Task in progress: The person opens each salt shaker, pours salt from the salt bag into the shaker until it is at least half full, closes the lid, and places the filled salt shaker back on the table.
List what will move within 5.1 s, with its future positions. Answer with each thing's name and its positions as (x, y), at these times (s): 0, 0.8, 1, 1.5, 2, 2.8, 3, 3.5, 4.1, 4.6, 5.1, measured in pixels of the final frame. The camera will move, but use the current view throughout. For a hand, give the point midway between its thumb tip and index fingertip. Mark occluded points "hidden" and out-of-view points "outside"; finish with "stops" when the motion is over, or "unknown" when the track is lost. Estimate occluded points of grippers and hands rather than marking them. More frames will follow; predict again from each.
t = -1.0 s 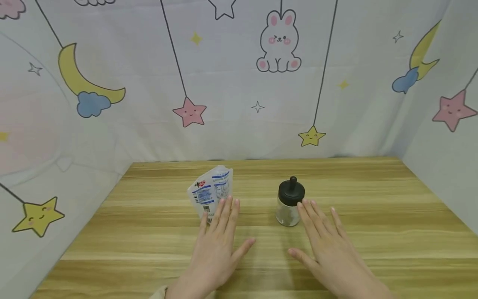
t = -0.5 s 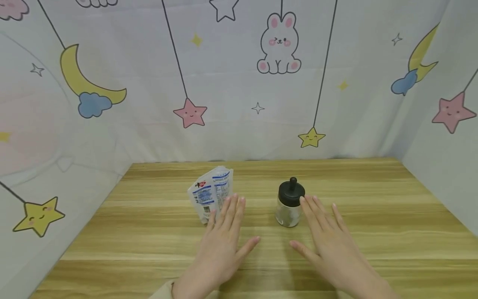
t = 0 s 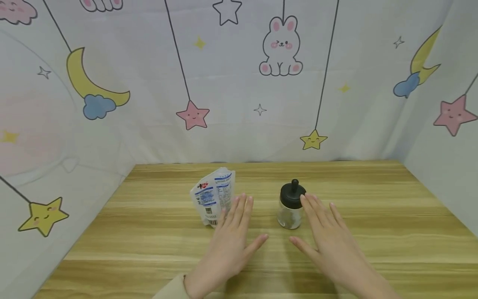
right hand: (290, 215) (290, 206) (290, 205) (291, 201) (290, 193) (284, 189) (284, 188) (283, 189) (283, 190) (281, 194) (284, 192)

